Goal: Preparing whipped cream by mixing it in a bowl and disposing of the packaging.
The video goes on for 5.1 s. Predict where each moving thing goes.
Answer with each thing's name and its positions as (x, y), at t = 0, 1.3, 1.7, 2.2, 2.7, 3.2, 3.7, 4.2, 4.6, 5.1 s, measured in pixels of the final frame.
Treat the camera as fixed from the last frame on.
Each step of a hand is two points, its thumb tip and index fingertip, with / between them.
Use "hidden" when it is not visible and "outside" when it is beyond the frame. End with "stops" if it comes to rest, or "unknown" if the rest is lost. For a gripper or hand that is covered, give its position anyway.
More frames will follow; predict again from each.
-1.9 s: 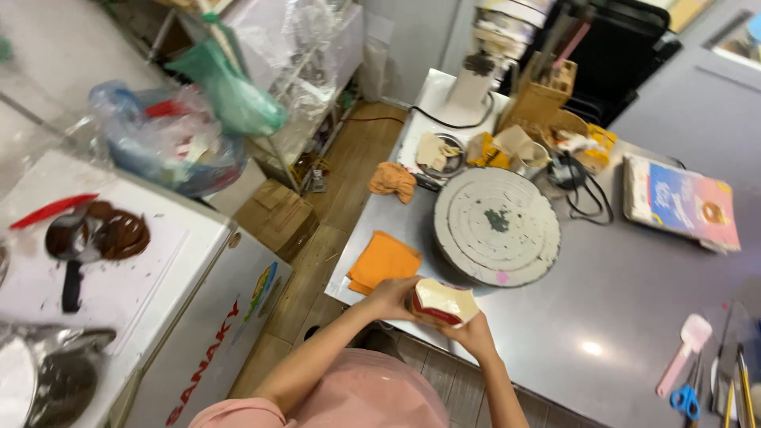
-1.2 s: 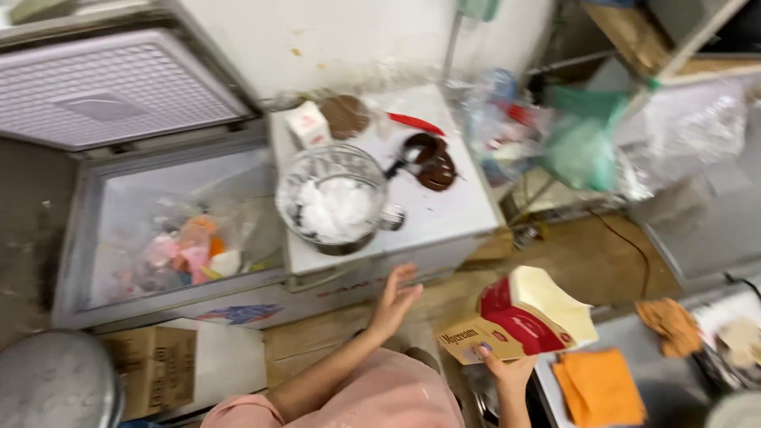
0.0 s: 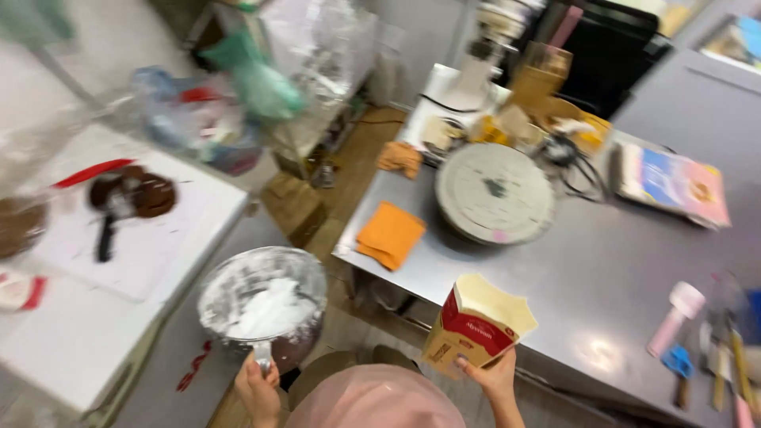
red and tan cream carton: (478, 327) (733, 397) outside outside (711, 248) (695, 267) (671, 273) (713, 276) (681, 284) (706, 276)
steel mixing bowl with handle: (264, 303) (602, 299) (605, 295) (659, 285) stops
left hand: (244, 358)/(269, 361) (539, 316)/(536, 294) (550, 307)/(537, 292) (604, 281)/(599, 230) (679, 287)/(685, 247) (658, 274)/(672, 254) (668, 261)/(678, 248) (692, 284)/(729, 243) (675, 263)/(703, 248) (705, 280)/(731, 245)
right hand: (459, 360)/(476, 330) (723, 427)/outside outside outside/(742, 239) (746, 289)/outside (683, 284)/(702, 265) (686, 281)/(696, 271) (683, 304)/(749, 249) (695, 285)/(720, 264) (683, 293)/(737, 253)

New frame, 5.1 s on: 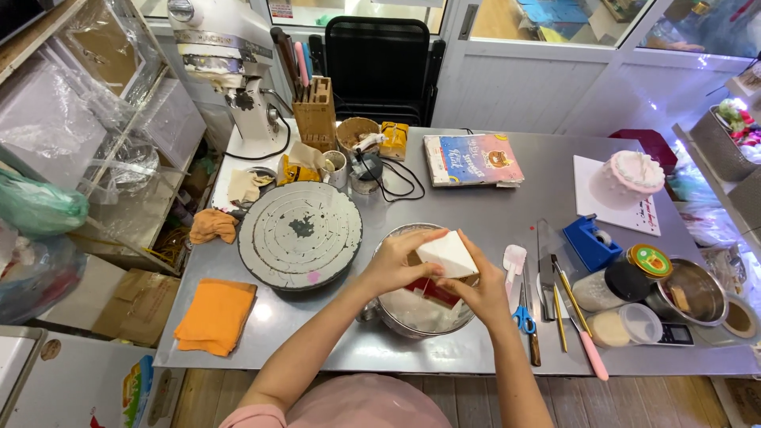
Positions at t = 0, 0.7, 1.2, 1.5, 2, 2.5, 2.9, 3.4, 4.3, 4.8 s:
red and tan cream carton: (442, 264) (447, 257) (446, 258) (450, 269) (444, 265) (450, 248) (454, 248) (453, 241) (444, 254) (439, 257)
left hand: (438, 270)/(444, 231) (437, 248)/(439, 230) (434, 246)/(442, 226) (446, 245)/(450, 234) (446, 236)/(443, 231) (451, 228)/(455, 219) (451, 231)/(450, 231) (474, 262)/(451, 218) (453, 253)/(456, 228) (432, 237)/(445, 233)
right hand: (438, 284)/(460, 232) (458, 248)/(458, 242) (464, 251)/(462, 240) (468, 264)/(467, 254) (466, 266)/(468, 252) (474, 245)/(472, 219) (455, 260)/(481, 232) (499, 261)/(481, 218) (460, 249)/(462, 246) (445, 254)/(455, 236)

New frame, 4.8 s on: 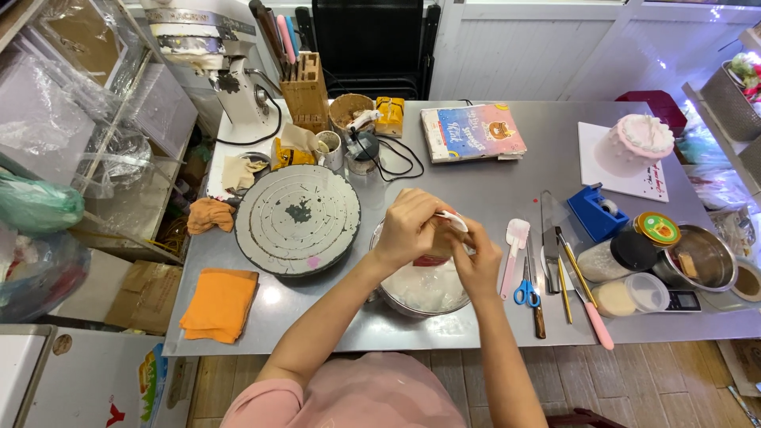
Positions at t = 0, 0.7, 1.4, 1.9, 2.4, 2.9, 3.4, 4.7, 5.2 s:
red and tan cream carton: (441, 238) (437, 243) (444, 252) (445, 245) (447, 248) (453, 237) (459, 226) (458, 213) (445, 203)
left hand: (433, 218)/(447, 213) (429, 216)/(440, 213) (434, 225)/(443, 221) (427, 228)/(432, 222) (424, 231)/(430, 224) (426, 231)/(427, 222) (434, 237)/(435, 218) (436, 244)/(430, 237) (430, 263)/(425, 252)
right hand: (447, 235)/(458, 215) (466, 232)/(464, 222) (463, 240)/(460, 229) (457, 239)/(455, 231) (460, 244)/(456, 232) (461, 242)/(463, 235) (454, 242)/(457, 234) (443, 242)/(450, 237) (443, 258)/(451, 242)

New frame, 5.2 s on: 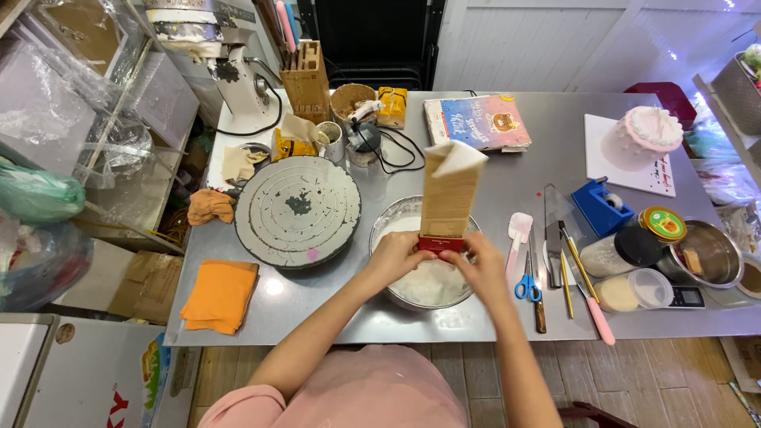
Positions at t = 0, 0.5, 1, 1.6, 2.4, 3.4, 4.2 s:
red and tan cream carton: (449, 196) (448, 246) (446, 245) (452, 236) (447, 234) (464, 216) (451, 208)
left hand: (434, 256)/(428, 246) (444, 230)/(458, 197) (441, 216)/(447, 213) (430, 213)/(447, 204) (420, 213)/(434, 206) (417, 216)/(424, 208) (429, 224)/(432, 207)
right hand: (446, 252)/(455, 236) (479, 228)/(479, 215) (470, 234)/(467, 216) (467, 233)/(461, 215) (455, 228)/(454, 217) stops

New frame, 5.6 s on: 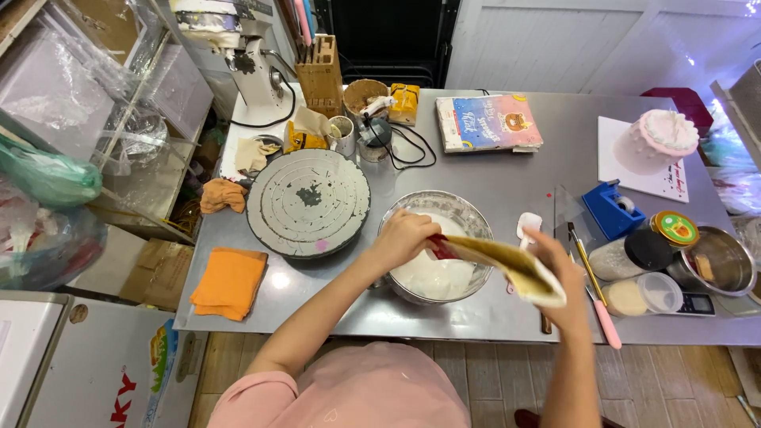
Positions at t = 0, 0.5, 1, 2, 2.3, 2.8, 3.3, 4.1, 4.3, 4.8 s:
red and tan cream carton: (499, 262) (506, 322) (493, 318) (533, 275) (528, 273) (485, 321) (513, 298) (505, 285) (561, 284) (492, 283)
left hand: (436, 247)/(435, 235) (390, 291)/(373, 247) (395, 294)/(371, 269) (398, 279)/(377, 256) stops
right hand: (506, 273)/(525, 232) (521, 359)/(520, 340) (508, 355)/(510, 332) (549, 316)/(549, 302) (545, 312)/(539, 297) (496, 351)/(502, 333) (517, 333)/(524, 317) (520, 324)/(510, 309) (553, 322)/(542, 308) (489, 303)/(476, 292)

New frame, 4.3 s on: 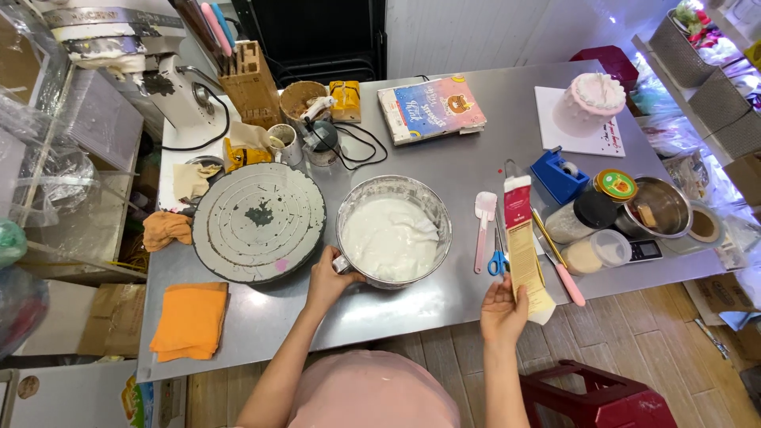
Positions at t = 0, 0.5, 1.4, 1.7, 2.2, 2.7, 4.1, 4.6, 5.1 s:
red and tan cream carton: (523, 250) (462, 260) (479, 271) (481, 278) (573, 347) (747, 380) outside outside outside
steel mixing bowl with handle: (394, 232) (392, 232) (391, 233) (392, 233) (379, 241) hidden hidden hidden hidden
left hand: (367, 276)/(343, 256) (365, 278)/(341, 261) (364, 275)/(346, 254) (367, 279)/(339, 257) (409, 352)/(403, 348) (596, 340)/(589, 335) outside outside outside
right hand: (521, 288)/(510, 276) (461, 279)/(447, 271) (499, 296)/(520, 288) (501, 311)/(508, 313) (556, 391)/(558, 384) (699, 416)/(707, 406) outside outside outside

